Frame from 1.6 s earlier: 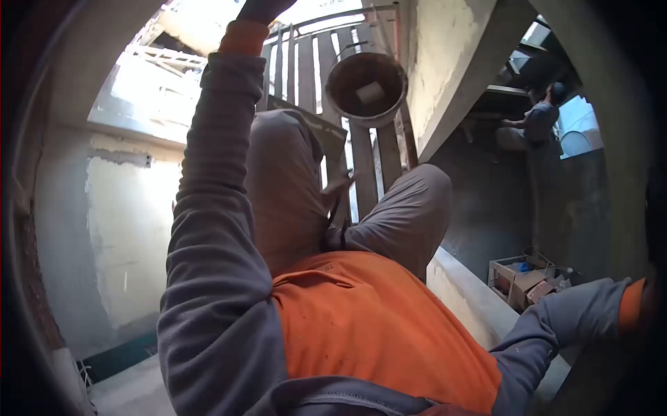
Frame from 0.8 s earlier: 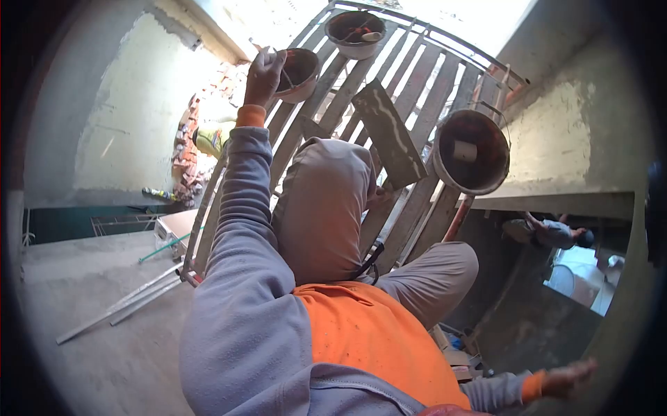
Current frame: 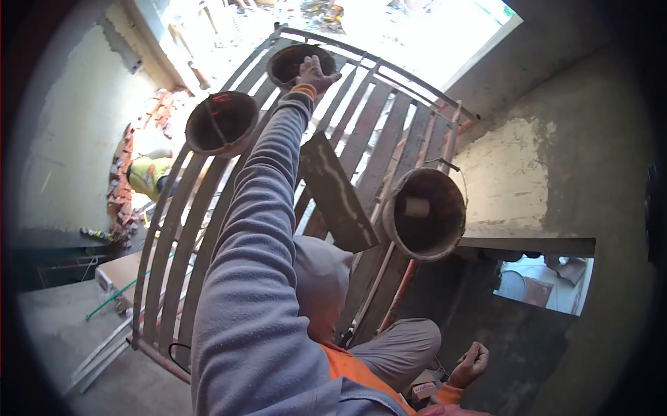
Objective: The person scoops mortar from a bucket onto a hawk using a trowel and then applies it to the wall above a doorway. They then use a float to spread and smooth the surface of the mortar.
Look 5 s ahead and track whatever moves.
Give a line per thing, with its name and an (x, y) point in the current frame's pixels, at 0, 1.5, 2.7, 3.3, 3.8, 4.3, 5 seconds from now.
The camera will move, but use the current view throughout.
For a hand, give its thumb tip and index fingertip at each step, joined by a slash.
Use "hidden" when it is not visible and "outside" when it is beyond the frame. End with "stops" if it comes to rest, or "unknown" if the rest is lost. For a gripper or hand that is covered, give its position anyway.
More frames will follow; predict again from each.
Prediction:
large rectangular plastering float: (338, 192) (354, 190) (329, 200) (333, 139) (273, 137) (100, 204) (110, 192)
small dark mortar bucket: (297, 66) (297, 66) (297, 66) (297, 66) (297, 66) (297, 66) (304, 91)
wooden-handled trowel: (314, 81) (314, 81) (314, 81) (314, 81) (314, 81) (314, 81) (327, 102)
left hand: (341, 75)/(312, 55) (319, 187)/(319, 182) (300, 171)/(300, 170) (295, 192)/(304, 182) (236, 155)/(237, 139) (82, 227)/(82, 218) (90, 223)/(90, 212)
right hand: (476, 344)/(471, 347) (357, 277)/(363, 259) (372, 191)/(357, 184) (361, 141)/(344, 130) (310, 164)/(305, 149) (318, 80)/(324, 85) (325, 106)/(323, 103)

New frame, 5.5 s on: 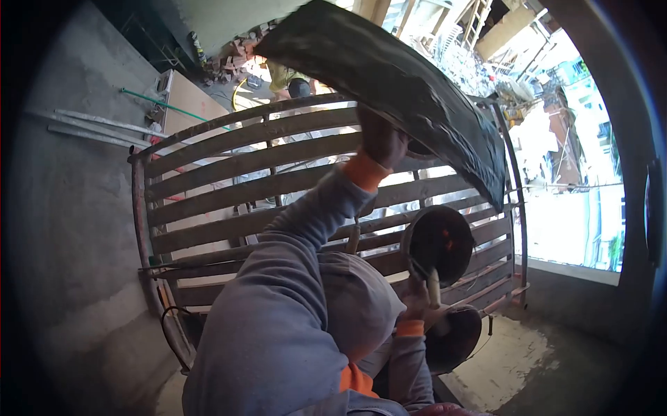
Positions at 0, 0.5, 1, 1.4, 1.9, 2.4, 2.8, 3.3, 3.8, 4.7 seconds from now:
large rectangular plastering float: (401, 88) (388, 88) (398, 96) (416, 109) (405, 112) (425, 136) (446, 155) (406, 153) (444, 216) (375, 133)
wooden-handled trowel: (432, 276) (425, 283) (425, 283) (425, 280) (440, 280) (433, 289) (436, 282) (451, 282) (442, 286) (427, 276)
left hand: (403, 97)/(396, 83) (396, 105)/(396, 87) (400, 110)/(400, 92) (415, 121)/(413, 103) (392, 107)/(391, 92) (424, 145)/(422, 120) (440, 163)/(437, 157) (412, 149)/(410, 132) (442, 215)/(450, 188) (379, 115)/(376, 101)
right hand: (424, 282)/(423, 272) (421, 320)/(422, 317) (453, 273)/(466, 264) (421, 290)/(435, 285) (444, 299)/(451, 284) (436, 309)/(439, 289) (439, 300)/(442, 282) (452, 302)/(459, 285) (441, 298)/(448, 285) (433, 300)/(437, 286)

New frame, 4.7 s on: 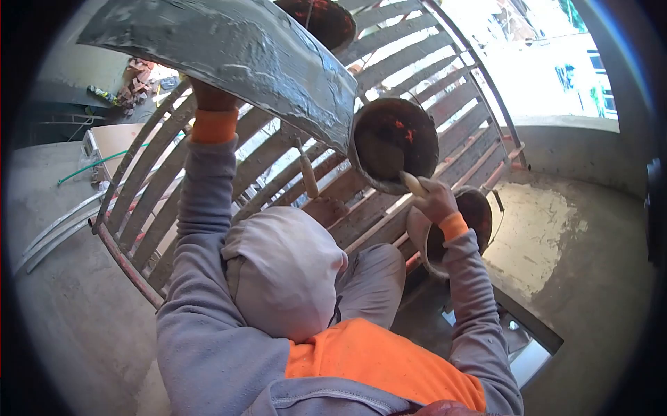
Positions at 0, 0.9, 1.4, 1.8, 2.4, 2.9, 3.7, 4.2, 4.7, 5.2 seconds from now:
large rectangular plastering float: (238, 58) (298, 68) (324, 69) (299, 50) (444, 29) (558, 175) (549, 369) outside outside outside
wooden-handled trowel: (400, 174) (471, 151) (484, 124) (442, 176) (415, 193) stops
left hand: (226, 40)/(223, 29) (314, 43)/(312, 29) (371, 57)/(368, 43) (422, 57)/(416, 45) (524, 138)/(520, 122) (589, 217)/(587, 202) (582, 361)/(589, 352) (563, 411)/(559, 411) (567, 411)/(558, 414) unknown
right hand: (416, 198)/(415, 181) (498, 234)/(503, 204) (486, 223)/(507, 196) (457, 217)/(454, 213) unknown

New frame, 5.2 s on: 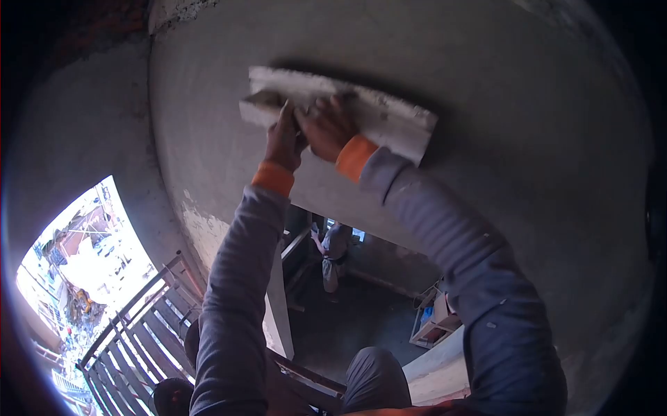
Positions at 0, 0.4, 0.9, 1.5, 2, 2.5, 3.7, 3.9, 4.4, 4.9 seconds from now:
large rectangular plastering float: (344, 110) (460, 30) (471, 85) (470, 65) (411, 103) (481, 68) (549, 96) (513, 88) (559, 107) (360, 188)
left hand: (288, 100)/(302, 105) outside (463, 139)/(453, 100) (479, 184)/(477, 137) (338, 214)/(332, 185) (231, 188)/(231, 171) (196, 198)/(206, 180) (224, 197)/(227, 177) (238, 194)/(240, 175) (246, 203)/(251, 180)
right hand: (309, 127)/(301, 110) (447, 5)/outside (509, 116)/(478, 96) (475, 90)/(481, 80) (436, 104)/(434, 88) (484, 50)/(488, 35) (559, 83)/(568, 68) (524, 99)/(539, 83) (568, 107)/(579, 98) (365, 201)/(376, 192)

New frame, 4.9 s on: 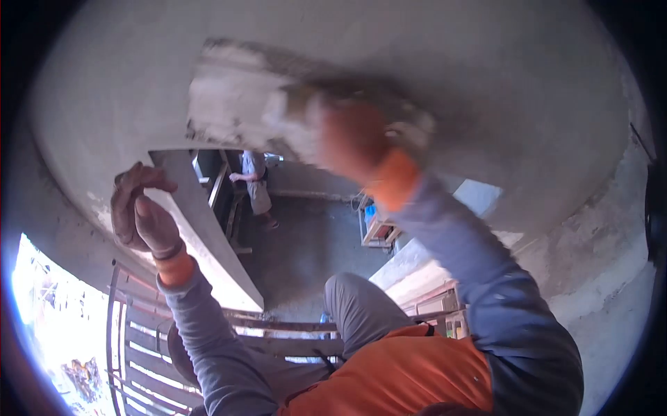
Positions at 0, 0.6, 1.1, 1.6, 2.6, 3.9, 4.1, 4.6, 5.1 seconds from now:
large rectangular plastering float: (297, 109) (498, 103) (446, 93) (559, 110) (569, 42) outside (512, 21) outside (219, 102)
left hand: (139, 205)/(135, 160) (73, 288)/(67, 225) (126, 202)/(127, 160) (141, 193)/(135, 149) (137, 191)/(132, 156) (186, 182)/(176, 148) (150, 191)/(142, 157) (126, 207)/(119, 165) (75, 279)/(63, 216)
right hand: (309, 125)/(320, 109) (510, 95)/(511, 77) (472, 140)/(484, 123) (566, 114)/(566, 111) (579, 42)/(580, 34) (488, 11)/outside (538, 43)/(546, 33) outside (221, 77)/(221, 58)

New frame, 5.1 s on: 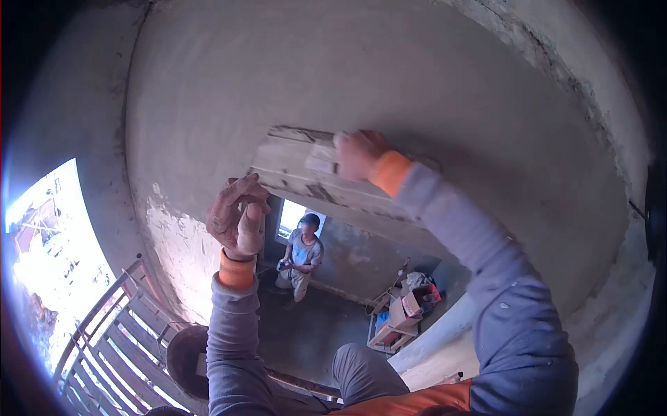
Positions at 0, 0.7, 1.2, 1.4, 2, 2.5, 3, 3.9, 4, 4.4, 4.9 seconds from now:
large rectangular plastering float: (339, 175) (414, 161) (390, 111) (391, 66) (483, 108) (321, 103) (460, 147) (560, 167) (565, 157) (537, 187) (565, 167)
left hand: (251, 207)/(251, 173) (265, 194)/(264, 172) (249, 201)/(248, 169) (255, 198)/(254, 171) (245, 194)/(244, 169) (263, 195)/(258, 171) (251, 193)/(249, 167) (462, 212)/(470, 172) (465, 215)/(475, 175) (463, 223)/(478, 183) (452, 219)/(468, 184)
right hand: (346, 161)/(347, 149) (439, 164)/(439, 156) (421, 110)/(423, 98) (407, 60)/(411, 51) (495, 105)/(504, 100) (329, 86)/(335, 83) (482, 149)/(473, 132) (577, 184)/(585, 173) (580, 173)/(588, 161) (554, 205)/(560, 188) (572, 169)/(570, 166)

